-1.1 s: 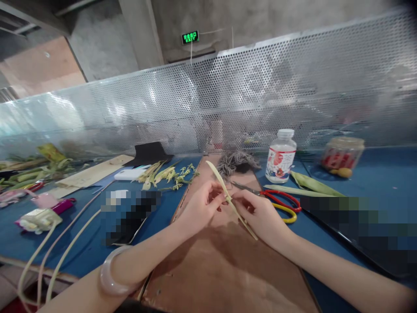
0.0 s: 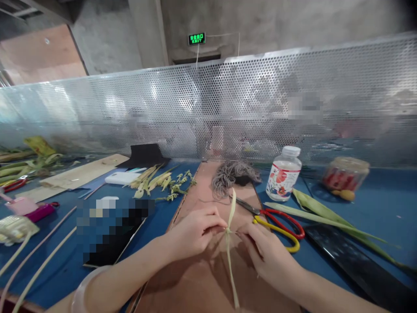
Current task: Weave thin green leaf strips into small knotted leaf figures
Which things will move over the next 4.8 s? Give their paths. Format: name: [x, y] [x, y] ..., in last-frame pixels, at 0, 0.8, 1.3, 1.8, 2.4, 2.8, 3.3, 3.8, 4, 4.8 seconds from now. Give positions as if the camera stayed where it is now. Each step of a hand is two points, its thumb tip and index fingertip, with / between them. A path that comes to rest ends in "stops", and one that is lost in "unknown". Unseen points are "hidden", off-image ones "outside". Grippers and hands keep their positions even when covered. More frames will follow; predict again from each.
left hand: [219, 227]/[231, 231] [220, 223]/[229, 230] [230, 240]/[226, 231] [225, 233]/[228, 234] [222, 225]/[230, 224] [232, 232]/[225, 230] [225, 227]/[227, 229] [226, 231]/[230, 234] [225, 231]/[229, 233] [232, 239]/[232, 233]
right hand: [245, 236]/[242, 244] [242, 236]/[233, 226] [242, 236]/[238, 237] [240, 237]/[232, 234] [241, 235]/[237, 235] [241, 235]/[234, 232] [240, 232]/[232, 230] [242, 237]/[229, 229] [242, 237]/[229, 229] [243, 240]/[234, 236]

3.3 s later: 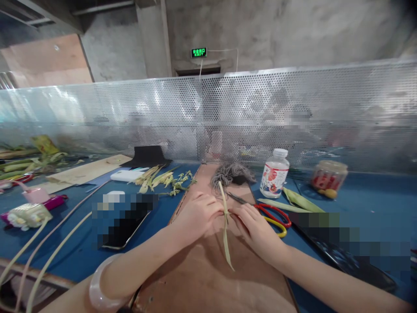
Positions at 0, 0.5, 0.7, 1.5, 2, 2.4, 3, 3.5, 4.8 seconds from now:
pale green leaf strip: [226, 212] [228, 217] [228, 217] [230, 215] [230, 219] [228, 216] [230, 221] [229, 218] [224, 221]
left hand: [222, 212]/[224, 215] [223, 214]/[226, 218] [222, 214]/[226, 218] [228, 220]/[229, 217] [227, 212]/[228, 226] [226, 224]/[229, 220] [228, 222]/[234, 221] [226, 219]/[233, 216] [226, 213]/[223, 220]
right hand: [235, 217]/[228, 215] [236, 222]/[226, 216] [237, 221]/[226, 216] [237, 223]/[230, 220] [237, 227]/[231, 229] [236, 224]/[230, 225] [237, 227]/[235, 234] [237, 225]/[232, 227] [233, 230]/[229, 231]

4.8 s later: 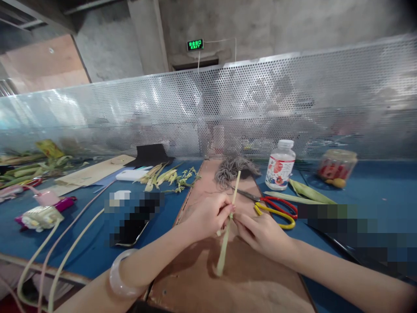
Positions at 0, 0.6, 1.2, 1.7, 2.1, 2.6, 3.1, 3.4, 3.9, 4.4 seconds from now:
left hand: [233, 207]/[230, 214] [239, 219]/[236, 208] [237, 219]/[235, 201] [234, 215]/[231, 194] [233, 217]/[234, 192] [233, 216]/[236, 192] [234, 215]/[236, 192] [236, 219]/[238, 194] [238, 220]/[239, 193] [240, 222]/[243, 196]
right hand: [240, 224]/[236, 224] [243, 217]/[238, 214] [241, 215]/[228, 201] [240, 214]/[228, 202] [241, 213]/[228, 203] [241, 214]/[228, 206] [243, 210]/[230, 203] [244, 211]/[230, 203] [243, 211]/[231, 207] [244, 212]/[231, 207]

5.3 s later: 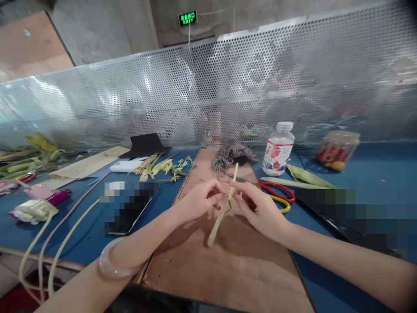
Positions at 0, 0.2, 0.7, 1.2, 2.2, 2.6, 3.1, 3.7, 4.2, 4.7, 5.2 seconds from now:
left hand: [227, 195]/[222, 198] [225, 192]/[222, 198] [226, 192]/[222, 198] [223, 200]/[223, 200] [223, 205]/[219, 206] [224, 199]/[220, 207] [230, 203]/[225, 209] [227, 198]/[220, 207] [229, 199]/[222, 207] stops
right hand: [240, 199]/[230, 186] [238, 201]/[234, 198] [239, 203]/[233, 203] [241, 202]/[233, 201] [239, 200]/[231, 199] [238, 199]/[231, 199] [239, 198]/[234, 200] [237, 211]/[230, 193] [232, 219]/[226, 196] [230, 216]/[226, 197] [231, 204]/[229, 201]

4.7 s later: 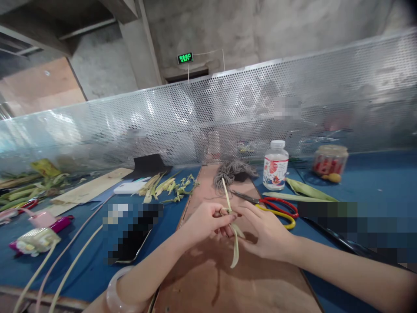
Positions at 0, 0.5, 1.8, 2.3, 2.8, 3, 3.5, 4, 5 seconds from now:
pale green leaf strip: [231, 214] [232, 215] [232, 211] [231, 210] [233, 210] [230, 205] [226, 206] [234, 215] [237, 213]
left hand: [237, 216]/[231, 226] [237, 218]/[230, 223] [234, 218]/[228, 214] [234, 215]/[227, 211] [240, 213]/[236, 212] [233, 208]/[232, 209] [229, 208]/[227, 207] [237, 219]/[233, 215] [240, 222]/[232, 204]
right hand: [239, 235]/[233, 214] [238, 222]/[236, 219] [238, 215]/[237, 225] [239, 212]/[237, 221] [238, 212]/[238, 223] [241, 210]/[235, 206] [238, 226]/[229, 220] [240, 227]/[234, 230] [238, 211]/[243, 217]

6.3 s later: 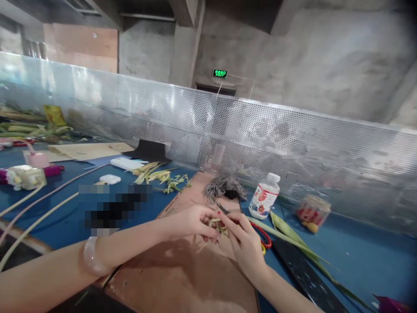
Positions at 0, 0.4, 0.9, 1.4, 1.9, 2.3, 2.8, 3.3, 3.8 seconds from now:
pale green leaf strip: [217, 225] [213, 226] [214, 224] [214, 226] [213, 227] [217, 232] [219, 219] [216, 215] [218, 213]
left hand: [221, 237]/[228, 229] [220, 237]/[223, 231] [220, 236]/[225, 230] [218, 242]/[223, 232] [218, 238]/[224, 231] [219, 241]/[225, 232] [219, 216]/[213, 215] [211, 199]/[206, 207] [208, 197]/[203, 206]
right hand: [229, 228]/[218, 215] [228, 237]/[214, 219] [225, 236]/[215, 227] [221, 230]/[215, 227] [224, 228]/[218, 222] [220, 229]/[211, 221] [224, 225]/[221, 204] [220, 230]/[225, 202] [220, 231]/[228, 201]

